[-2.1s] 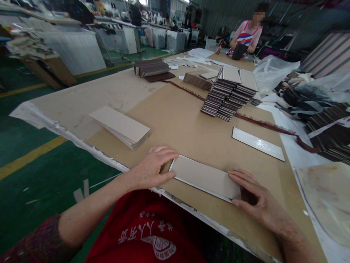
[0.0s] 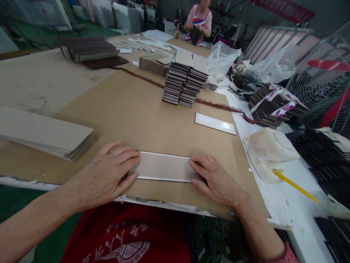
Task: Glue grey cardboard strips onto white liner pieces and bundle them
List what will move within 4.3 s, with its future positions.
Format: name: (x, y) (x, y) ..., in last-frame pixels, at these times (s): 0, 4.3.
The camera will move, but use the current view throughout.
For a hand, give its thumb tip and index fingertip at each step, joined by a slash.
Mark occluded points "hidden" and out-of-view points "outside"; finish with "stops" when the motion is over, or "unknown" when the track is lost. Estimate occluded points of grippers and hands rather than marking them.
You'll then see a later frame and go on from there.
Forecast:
white liner piece with dark edge: (215, 123) (175, 158)
left hand: (136, 173)/(144, 162) (119, 186)/(127, 168)
right hand: (193, 181)/(188, 164) (176, 172)/(174, 149)

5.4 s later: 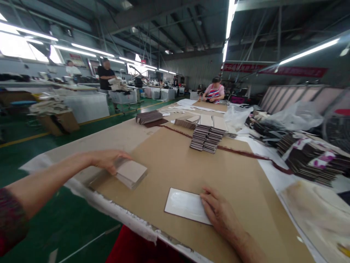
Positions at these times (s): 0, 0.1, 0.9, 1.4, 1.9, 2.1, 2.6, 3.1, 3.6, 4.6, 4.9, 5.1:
grey cardboard strip: (124, 167) (123, 167) (178, 190) (209, 185) (196, 204) (196, 204) (194, 204) (193, 204) (194, 205) (192, 204) (195, 205) (195, 206)
white liner piece with dark edge: (190, 206) (188, 206) (178, 208) (196, 207) (196, 210) (196, 208) (195, 208) (194, 207) (193, 207) (191, 206) (194, 208) (194, 209)
left hand: (113, 172)/(132, 159) (114, 171)/(132, 159) (170, 197)/(183, 176) (171, 216)/(175, 187) (169, 213)/(174, 186) (170, 214)/(173, 185) (169, 208)/(173, 186) (169, 209)/(174, 193) (170, 210)/(174, 194) (170, 211)/(177, 201) (183, 243)/(188, 202) (183, 238)/(184, 203)
right hand: (206, 200)/(200, 197) (206, 201)/(200, 197) (188, 210)/(185, 185) (231, 207)/(228, 187) (220, 220)/(213, 197) (220, 220)/(213, 199) (218, 221)/(211, 198) (218, 223)/(210, 199) (220, 226)/(212, 202) (218, 223)/(211, 207) (203, 241)/(201, 208) (210, 240)/(208, 211)

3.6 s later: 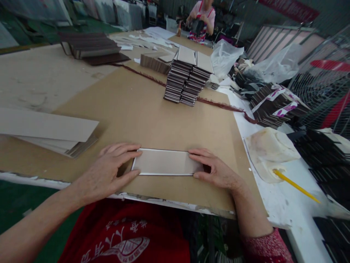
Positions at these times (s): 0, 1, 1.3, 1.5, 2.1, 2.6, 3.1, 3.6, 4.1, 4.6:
grey cardboard strip: (167, 162) (165, 162) (169, 162) (170, 162) (170, 167) (150, 194) (157, 157) (192, 43) (192, 45) (193, 36)
white liner piece with dark edge: (167, 163) (165, 162) (169, 163) (169, 163) (170, 168) (151, 194) (157, 159) (192, 42) (192, 46) (193, 38)
left hand: (138, 171)/(143, 154) (137, 172)/(147, 160) (156, 196)/(161, 160) (155, 193)/(156, 161) (144, 186)/(149, 162) (106, 197)/(128, 184) (90, 132)/(124, 130) (178, 32)/(177, 37) (188, 44)/(186, 49) unknown
right hand: (194, 176)/(187, 156) (192, 174)/(187, 161) (177, 191)/(176, 163) (183, 188)/(183, 164) (199, 179)/(197, 157) (186, 215)/(173, 193) (223, 163)/(208, 141) (202, 44)/(200, 49) (201, 53)/(201, 39) (189, 61)/(190, 49)

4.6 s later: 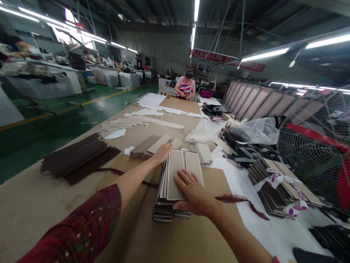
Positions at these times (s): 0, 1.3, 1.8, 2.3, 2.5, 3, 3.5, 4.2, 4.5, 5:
long brown fabric tie: (148, 183) (148, 183) (145, 184) (152, 173) (158, 168) (179, 153) (172, 159) (163, 174) (165, 169) (167, 170)
right hand: (173, 211)/(174, 176) (215, 174)/(210, 173) (221, 193)/(224, 191) (223, 167)/(222, 168) (210, 153)/(208, 152) (187, 151)/(186, 154) (167, 168)/(165, 169) (158, 163)/(157, 164) (161, 162)/(164, 163) (176, 165)/(183, 171)

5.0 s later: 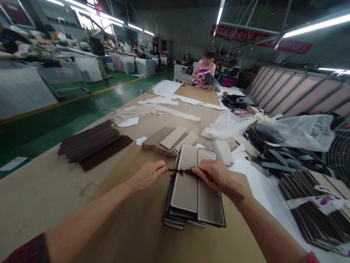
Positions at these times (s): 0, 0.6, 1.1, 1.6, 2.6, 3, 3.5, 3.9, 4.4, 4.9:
long brown fabric tie: (182, 171) (183, 171) (185, 172) (185, 172) (200, 178) (201, 180) (201, 181) (200, 181) (199, 167) (181, 153)
left hand: (167, 168)/(162, 175) (173, 150)/(175, 159) (178, 149)/(171, 158) (174, 151)/(167, 160) (189, 173)/(191, 175) (190, 174)/(190, 177) (192, 174)/(190, 177) (191, 175)/(190, 177) (192, 168)/(189, 174) (188, 158)/(180, 168)
right hand: (194, 170)/(202, 178) (199, 154)/(198, 164) (199, 150)/(203, 165) (204, 150)/(208, 163) (207, 240)/(208, 194) (207, 227)/(209, 188) (205, 223)/(207, 186) (206, 224)/(208, 183) (215, 202)/(215, 176) (179, 174)/(176, 173)

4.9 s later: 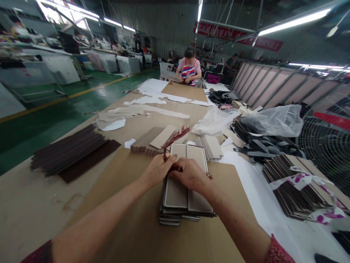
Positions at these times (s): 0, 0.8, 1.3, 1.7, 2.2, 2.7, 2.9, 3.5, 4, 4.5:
long brown fabric tie: (170, 152) (165, 158) (161, 168) (166, 168) (169, 170) (168, 172) (172, 170) (168, 170) (172, 174) (171, 173)
left hand: (176, 155)/(170, 166) (163, 155)/(158, 158) (150, 157)/(148, 161) (170, 152)/(173, 154) (171, 173)/(169, 165) (172, 172)/(169, 163) (171, 172)/(168, 163) (171, 171)/(166, 164) (169, 165)/(170, 167) (167, 163)/(167, 166)
right hand: (169, 173)/(166, 172) (168, 164)/(171, 173) (167, 164)/(169, 170) (167, 168)/(168, 175) (168, 173)/(165, 175) (168, 174)/(167, 174) (170, 172)/(167, 172) (172, 170)/(169, 168) (175, 169)/(168, 167) (175, 170)/(168, 168)

